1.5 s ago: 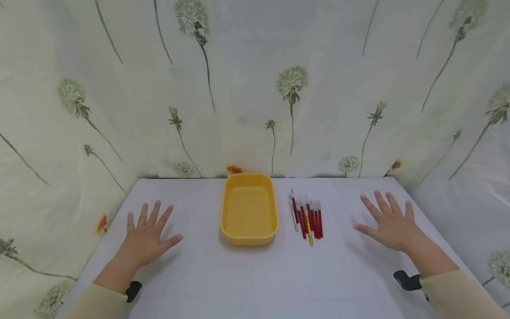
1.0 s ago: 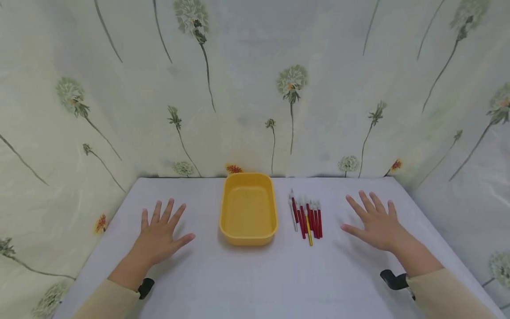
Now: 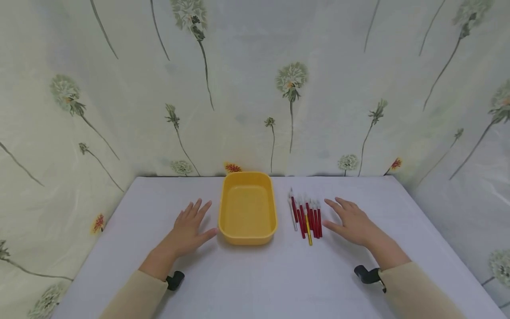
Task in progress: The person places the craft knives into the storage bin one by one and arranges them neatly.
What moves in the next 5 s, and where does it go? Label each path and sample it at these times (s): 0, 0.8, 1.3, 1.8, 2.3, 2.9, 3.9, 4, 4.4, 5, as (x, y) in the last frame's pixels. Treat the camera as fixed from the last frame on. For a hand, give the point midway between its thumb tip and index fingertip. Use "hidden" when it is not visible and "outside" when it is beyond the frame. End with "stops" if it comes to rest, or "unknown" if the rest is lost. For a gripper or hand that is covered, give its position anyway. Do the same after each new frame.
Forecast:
red craft knife with clear cap: (320, 220) (320, 220) (320, 220) (320, 220) (321, 220) (323, 221) (316, 209) (312, 206) (294, 200) (268, 197)
right hand: (331, 210) (326, 210) (322, 213) (324, 213) (325, 213) (327, 213) (320, 202) (317, 200) (299, 194) (275, 191)

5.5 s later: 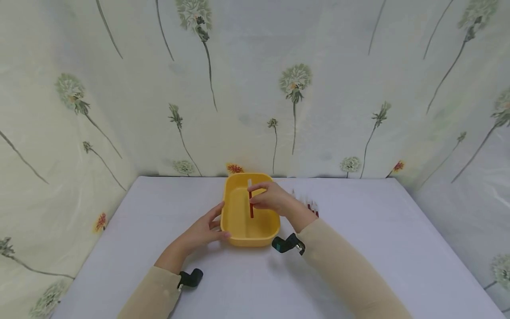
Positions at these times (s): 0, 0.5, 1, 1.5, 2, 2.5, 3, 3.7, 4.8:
red craft knife with clear cap: (251, 199) (243, 207) (242, 212) (242, 213) (231, 214) stops
right hand: (259, 195) (251, 202) (250, 206) (250, 206) (255, 197) (273, 189) (294, 192) (320, 198) (325, 216)

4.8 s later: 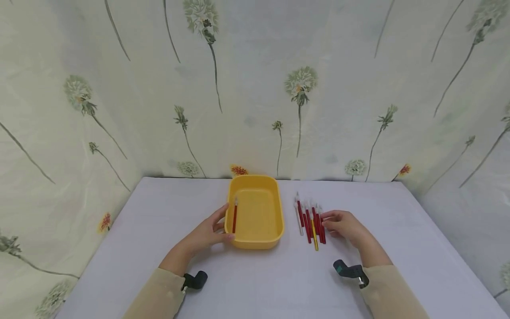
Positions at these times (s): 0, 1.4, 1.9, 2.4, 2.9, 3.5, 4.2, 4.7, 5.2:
red craft knife with clear cap: (323, 226) (326, 224) (328, 221) (323, 214) (302, 204) (273, 198) (248, 205) (246, 211) (245, 215)
right hand: (329, 219) (330, 219) (332, 215) (327, 206) (308, 195) (281, 191) (257, 199) (254, 205) (253, 208)

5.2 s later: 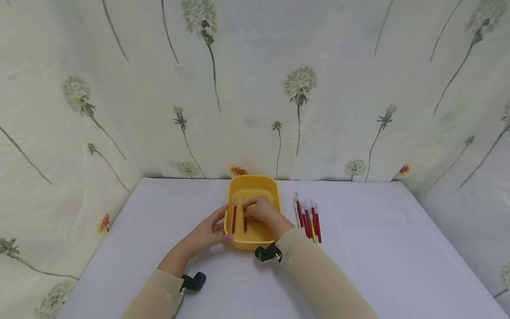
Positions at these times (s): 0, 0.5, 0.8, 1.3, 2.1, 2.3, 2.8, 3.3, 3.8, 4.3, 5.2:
right hand: (253, 208) (254, 209) (254, 209) (255, 206) (278, 193) (293, 192) (316, 200) (323, 210) (324, 215) (324, 216) (321, 204)

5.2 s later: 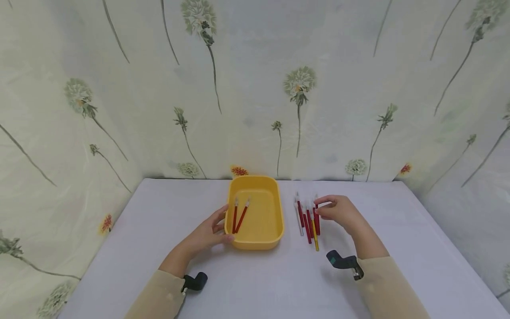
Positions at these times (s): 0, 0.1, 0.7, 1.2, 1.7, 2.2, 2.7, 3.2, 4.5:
red craft knife with clear cap: (317, 215) (315, 213) (286, 203) (260, 202) (252, 208) (251, 212) (249, 215) (244, 217) (242, 217)
right hand: (322, 204) (320, 202) (293, 194) (269, 194) (261, 200) (259, 204) (257, 207) (256, 205) (293, 197)

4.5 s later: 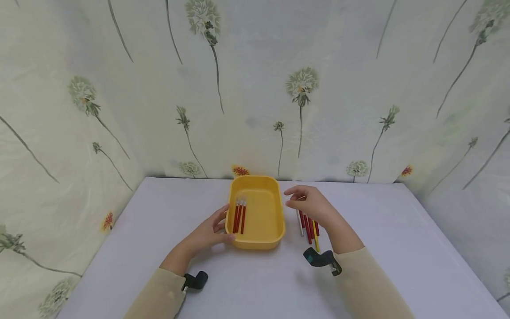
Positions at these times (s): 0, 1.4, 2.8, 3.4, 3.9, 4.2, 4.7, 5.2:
red craft knife with clear cap: (316, 222) (316, 218) (324, 221) (318, 212) (293, 206) (275, 205) (254, 206) (248, 210)
right hand: (294, 197) (323, 214) (329, 218) (322, 208) (299, 202) (282, 201) (262, 203) (257, 206)

